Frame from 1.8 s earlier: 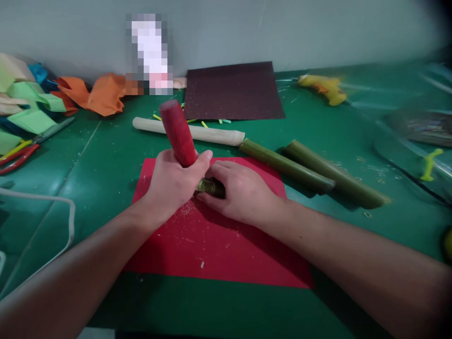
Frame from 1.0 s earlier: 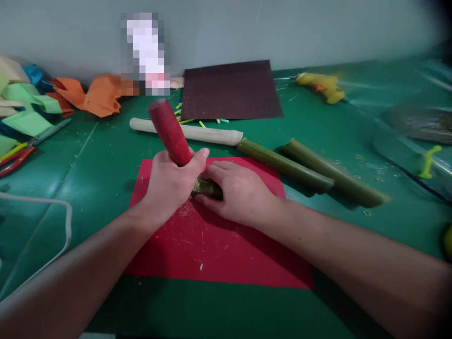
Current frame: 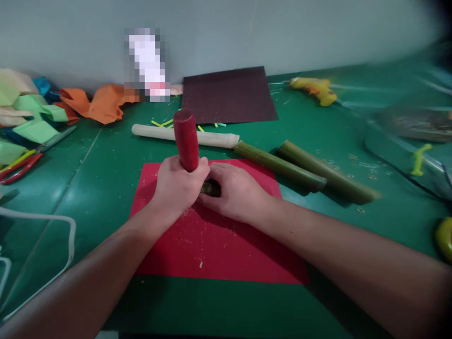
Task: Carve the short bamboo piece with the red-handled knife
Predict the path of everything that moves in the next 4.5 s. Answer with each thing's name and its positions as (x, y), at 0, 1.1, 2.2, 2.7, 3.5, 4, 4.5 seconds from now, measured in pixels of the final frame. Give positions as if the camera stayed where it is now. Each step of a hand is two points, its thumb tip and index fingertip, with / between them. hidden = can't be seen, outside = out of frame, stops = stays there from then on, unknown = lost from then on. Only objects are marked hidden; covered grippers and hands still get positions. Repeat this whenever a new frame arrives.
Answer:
red-handled carving knife: (189, 153) (186, 148) (179, 149) (186, 152) (183, 150) (188, 149) (176, 149)

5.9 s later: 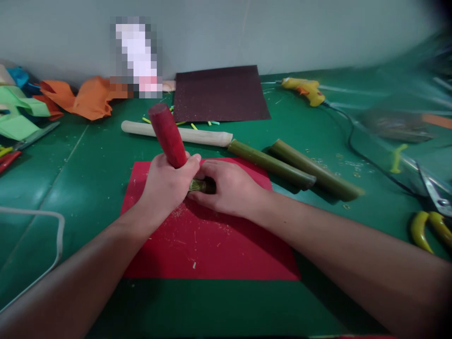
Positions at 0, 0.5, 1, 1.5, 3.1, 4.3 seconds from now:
red-handled carving knife: (174, 148) (175, 158) (176, 154) (167, 154) (105, 184) (82, 171)
short green bamboo piece: (198, 186) (202, 186) (200, 186) (198, 186) (188, 182) (186, 203)
left hand: (198, 159)/(185, 174) (196, 168)/(183, 181) (198, 163)/(184, 179) (194, 163)/(180, 181) (145, 150)/(148, 153) (119, 142)/(144, 154)
right hand: (193, 193)/(201, 187) (194, 193)/(199, 187) (195, 193)/(201, 187) (195, 193)/(201, 187) (208, 188)/(182, 197) (192, 206)/(185, 191)

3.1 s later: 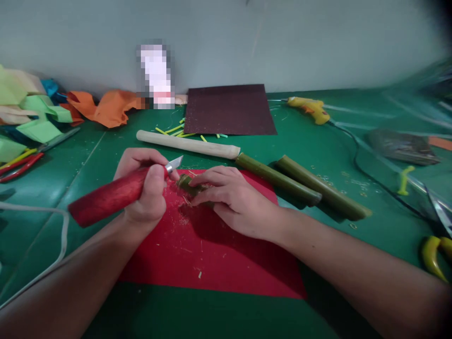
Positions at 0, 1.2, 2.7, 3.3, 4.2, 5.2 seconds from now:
red-handled carving knife: (126, 191) (110, 178) (172, 181) (173, 174) (187, 175) (158, 174)
short green bamboo piece: (197, 192) (193, 212) (204, 200) (202, 199) (209, 202) (200, 198)
left hand: (163, 162)/(164, 164) (142, 154)/(161, 165) (198, 180)/(191, 192) (198, 178)/(192, 191) (206, 182)/(195, 194) (182, 173)/(189, 186)
right hand: (216, 198)/(190, 206) (199, 215)/(193, 200) (204, 206)/(203, 200) (203, 205)/(202, 199) (198, 207)/(203, 200) (198, 207)/(205, 197)

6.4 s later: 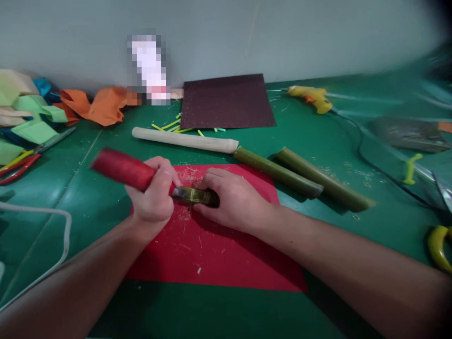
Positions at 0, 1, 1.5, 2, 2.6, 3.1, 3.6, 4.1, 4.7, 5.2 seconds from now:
red-handled carving knife: (137, 175) (142, 183) (162, 178) (175, 179) (191, 175) (186, 170) (183, 164) (190, 167) (183, 161) (98, 179)
short green bamboo piece: (196, 196) (199, 195) (204, 197) (209, 196) (215, 196) (212, 196) (208, 195) (211, 196) (208, 195) (195, 190)
left hand: (166, 167)/(173, 185) (178, 163)/(186, 184) (199, 171)/(192, 188) (205, 176)/(201, 190) (211, 180)/(199, 194) (207, 183)/(196, 195) (207, 174)/(196, 188) (210, 180)/(198, 190) (207, 176)/(192, 189) (156, 158)/(158, 185)
right hand: (197, 205)/(201, 195) (199, 202)/(205, 193) (202, 202)/(207, 198) (201, 201)/(208, 198) (203, 202)/(209, 199) (201, 204)/(210, 199) (201, 202)/(208, 196) (200, 204)/(210, 199) (201, 202)/(207, 196) (204, 209)/(180, 194)

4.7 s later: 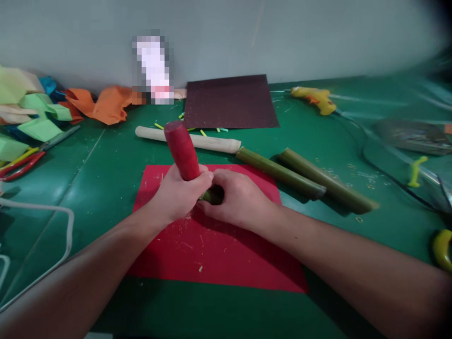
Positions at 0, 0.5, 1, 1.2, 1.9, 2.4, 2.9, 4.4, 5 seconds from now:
red-handled carving knife: (186, 160) (104, 176) (99, 176) (115, 161) (144, 161) (174, 165) (183, 167) (177, 170) (173, 167)
short green bamboo piece: (210, 195) (197, 189) (196, 201) (196, 203) (195, 200) (203, 200) (206, 200) stops
left hand: (209, 176)/(195, 188) (160, 156)/(161, 183) (156, 158)/(160, 181) (169, 155)/(169, 180) (188, 163)/(180, 186) (196, 180)/(189, 189) (202, 183)/(188, 193) (205, 178)/(193, 187) (203, 176)/(193, 191)
right hand: (203, 201)/(209, 196) (206, 208)/(182, 192) (212, 205)/(187, 194) (211, 205)/(191, 189) (199, 205)/(198, 194) (201, 205)/(200, 197) (200, 208)/(203, 199) (205, 204)/(204, 195) (205, 205)/(203, 195)

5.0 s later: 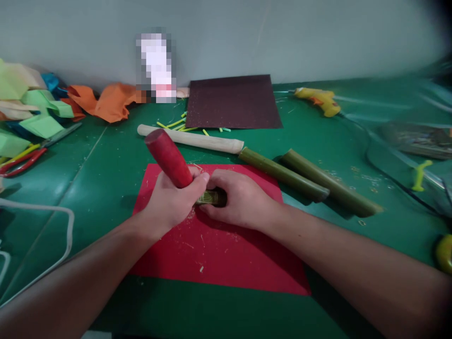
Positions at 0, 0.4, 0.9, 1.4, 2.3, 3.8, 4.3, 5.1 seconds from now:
red-handled carving knife: (176, 167) (189, 173) (187, 170) (173, 162) (164, 165) (183, 166) (184, 168) (176, 162)
left hand: (206, 176)/(196, 191) (213, 183)/(203, 193) (213, 182)/(199, 194) (204, 173)/(194, 188) (199, 169)/(197, 183) (209, 174)/(200, 187) (207, 178)/(197, 188) (203, 173)/(196, 184)

